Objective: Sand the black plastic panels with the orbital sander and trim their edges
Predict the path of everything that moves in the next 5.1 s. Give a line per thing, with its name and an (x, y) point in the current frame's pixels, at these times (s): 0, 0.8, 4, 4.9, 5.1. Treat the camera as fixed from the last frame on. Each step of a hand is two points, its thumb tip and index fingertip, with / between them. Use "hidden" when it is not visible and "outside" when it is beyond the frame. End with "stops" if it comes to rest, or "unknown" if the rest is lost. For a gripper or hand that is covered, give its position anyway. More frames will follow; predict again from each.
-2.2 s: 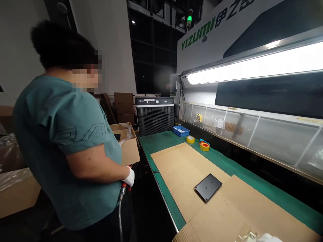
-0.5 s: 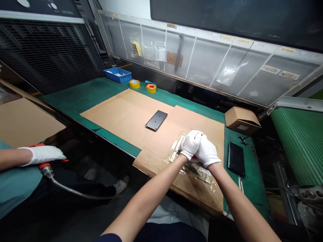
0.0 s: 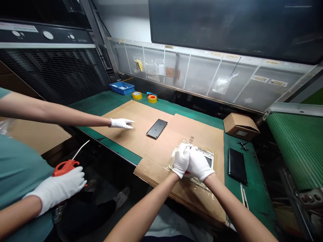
orbital sander: (188, 166) (193, 168) (188, 157) (210, 159) (214, 161)
left hand: (190, 143)/(195, 144) (203, 152)/(211, 152) (188, 144)/(193, 144) (217, 142)/(220, 147) (220, 142)/(223, 148)
right hand: (187, 156)/(187, 147) (199, 165)/(200, 155) (188, 157)/(185, 149) (210, 153)/(211, 147) (212, 154)/(213, 150)

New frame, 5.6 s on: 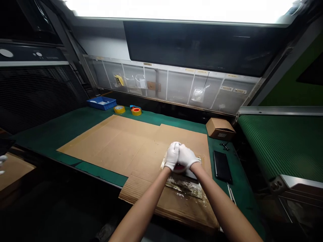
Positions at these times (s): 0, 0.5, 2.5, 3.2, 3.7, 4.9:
orbital sander: (179, 163) (194, 152) (199, 154) stops
black plastic panel: hidden hidden (256, 116) (173, 195) (173, 215) (171, 227)
metal utility knife: (231, 194) (231, 194) (231, 194) (238, 198) hidden (192, 215)
left hand: (178, 144)/(182, 146) (164, 174)/(165, 168) (169, 160)/(175, 154) (179, 201)/(184, 191) (171, 216)/(187, 211) (167, 220)/(173, 227)
right hand: (176, 155)/(176, 149) (186, 153)/(191, 140) (249, 130)/(259, 121) (237, 199)/(242, 197) unknown

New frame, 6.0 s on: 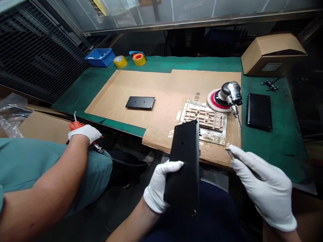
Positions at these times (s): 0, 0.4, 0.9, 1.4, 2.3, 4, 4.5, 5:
orbital sander: (225, 96) (225, 96) (225, 96) (225, 96) (220, 94) (193, 112) (187, 114) (186, 118)
black plastic panel: (184, 167) (185, 168) (185, 168) (184, 150) (205, 117) (203, 124) stops
metal utility knife: (234, 157) (212, 163) (211, 172) (272, 142) hidden (271, 145) stops
left hand: (181, 166)/(187, 164) (183, 167)/(189, 165) (182, 167)/(188, 167) (182, 144)/(185, 139) (206, 131)/(218, 112) (202, 88)/(206, 90) (159, 111)/(162, 110) (160, 114)/(163, 112)
right hand: (230, 166)/(229, 150) (213, 172)/(210, 156) (214, 179)/(208, 163) (263, 147)/(267, 139) (216, 90)/(223, 86) (189, 103)/(188, 100) (186, 106)/(187, 103) (185, 109)/(186, 107)

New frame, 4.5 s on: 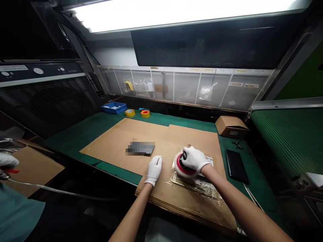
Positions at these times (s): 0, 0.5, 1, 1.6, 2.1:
orbital sander: (187, 163) (186, 166) (190, 165) (194, 163) (191, 165)
right hand: (185, 156)/(185, 153) (184, 158)/(185, 157) (189, 160)/(191, 159) (194, 158)/(196, 156) (190, 161)/(192, 158)

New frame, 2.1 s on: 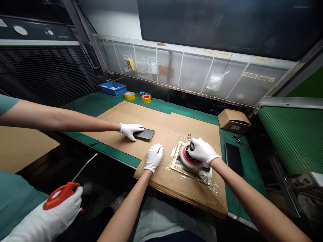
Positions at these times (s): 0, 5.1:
orbital sander: (192, 154) (204, 163)
left hand: (162, 147)/(164, 146) (207, 139)/(210, 140)
right hand: (190, 150)/(192, 147) (200, 154)/(202, 147)

